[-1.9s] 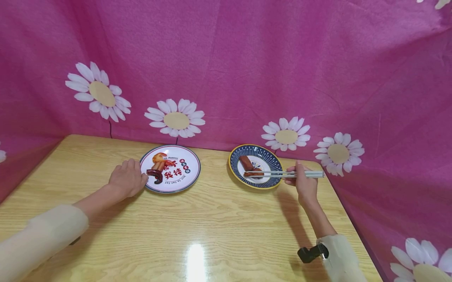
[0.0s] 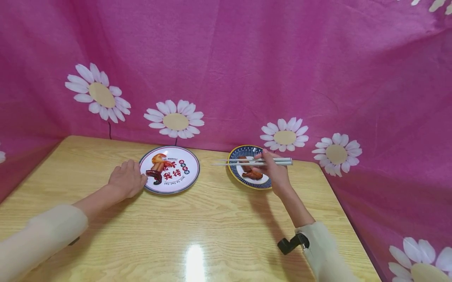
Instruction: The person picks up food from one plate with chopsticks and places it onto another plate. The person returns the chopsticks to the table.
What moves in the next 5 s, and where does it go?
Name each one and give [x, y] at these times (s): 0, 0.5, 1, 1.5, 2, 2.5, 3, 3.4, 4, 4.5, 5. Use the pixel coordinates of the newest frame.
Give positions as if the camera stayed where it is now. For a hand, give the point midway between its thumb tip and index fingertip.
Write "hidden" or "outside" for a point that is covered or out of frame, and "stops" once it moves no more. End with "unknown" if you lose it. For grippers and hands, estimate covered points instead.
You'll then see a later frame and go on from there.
pair of silver chopsticks: [254, 162] [231, 159] [219, 160] [207, 161] [198, 163] [191, 165] [187, 167] [184, 165] [181, 164] [185, 165] [191, 163]
right hand: [261, 153] [239, 150] [227, 151] [216, 151] [206, 154] [199, 156] [195, 157] [191, 156] [188, 154] [194, 153] [202, 152]

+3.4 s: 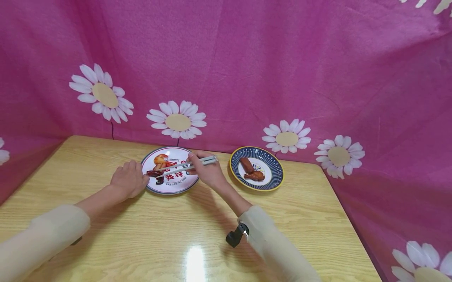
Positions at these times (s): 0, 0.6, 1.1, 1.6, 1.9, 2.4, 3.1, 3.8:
pair of silver chopsticks: [186, 166] [183, 165] [187, 165] [193, 164] [197, 163] [205, 161] [229, 157] [247, 155]
dark curved piece of meat: [156, 175] [157, 176] [160, 177] [162, 175] [165, 172] [172, 170] [193, 161] [210, 157]
right hand: [193, 157] [190, 155] [196, 154] [204, 153] [208, 151] [216, 150] [240, 148] [259, 147]

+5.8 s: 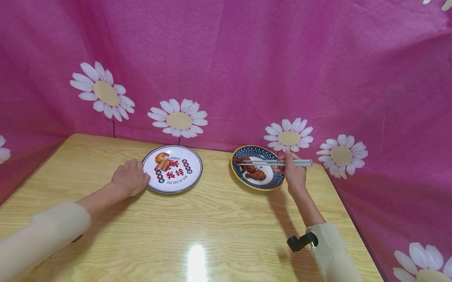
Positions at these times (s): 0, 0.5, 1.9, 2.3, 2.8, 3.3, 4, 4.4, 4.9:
pair of silver chopsticks: [273, 163] [273, 165] [275, 163] [269, 158] [256, 158] [237, 159] [208, 161] [198, 160] [191, 161]
right hand: [283, 154] [281, 156] [283, 154] [275, 152] [260, 151] [243, 151] [214, 153] [202, 152] [193, 153]

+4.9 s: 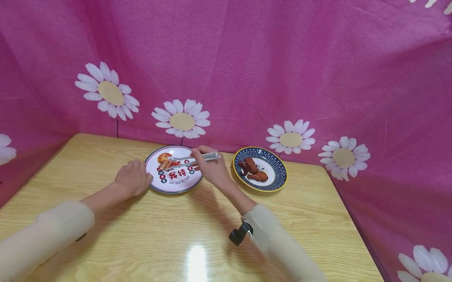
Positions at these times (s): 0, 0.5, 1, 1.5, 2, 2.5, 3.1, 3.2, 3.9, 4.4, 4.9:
pair of silver chopsticks: [194, 161] [188, 161] [185, 163] [190, 162] [193, 161] [200, 158] [214, 156] [216, 155] [237, 153] [249, 154] [262, 156]
striped pork belly piece: [166, 165] [166, 165] [167, 168] [170, 171] [171, 171] [177, 167] [189, 162] [190, 162] [209, 158] [221, 158] [233, 158]
right hand: [196, 153] [191, 156] [189, 157] [193, 155] [197, 152] [206, 149] [220, 146] [223, 145] [243, 145] [255, 145] [268, 147]

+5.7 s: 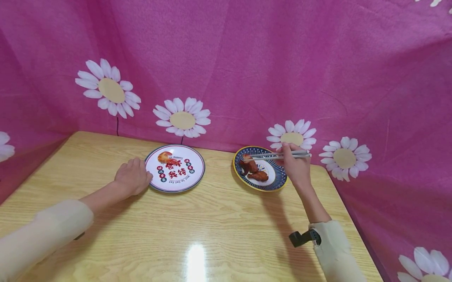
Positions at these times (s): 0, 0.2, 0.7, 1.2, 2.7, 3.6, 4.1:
pair of silver chopsticks: [277, 155] [281, 157] [286, 159] [289, 160] [288, 165] [282, 161] [269, 157]
striped pork belly piece: [247, 158] [251, 160] [256, 162] [261, 163] [262, 169] stops
right hand: [281, 146] [284, 148] [290, 150] [294, 151] [291, 156] [284, 153] [269, 150]

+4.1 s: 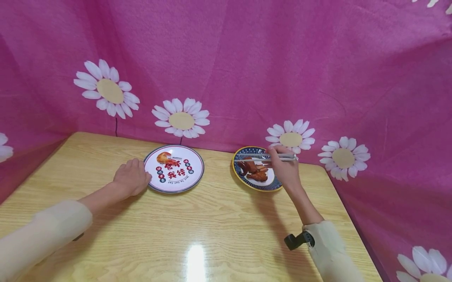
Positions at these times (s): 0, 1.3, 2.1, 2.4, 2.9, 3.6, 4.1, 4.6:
pair of silver chopsticks: [268, 157] [219, 154] [198, 154] [194, 155] [190, 154] [186, 153] [186, 150] [190, 152]
right hand: [268, 150] [222, 148] [199, 146] [195, 148] [191, 148] [188, 146] [188, 144] [194, 143]

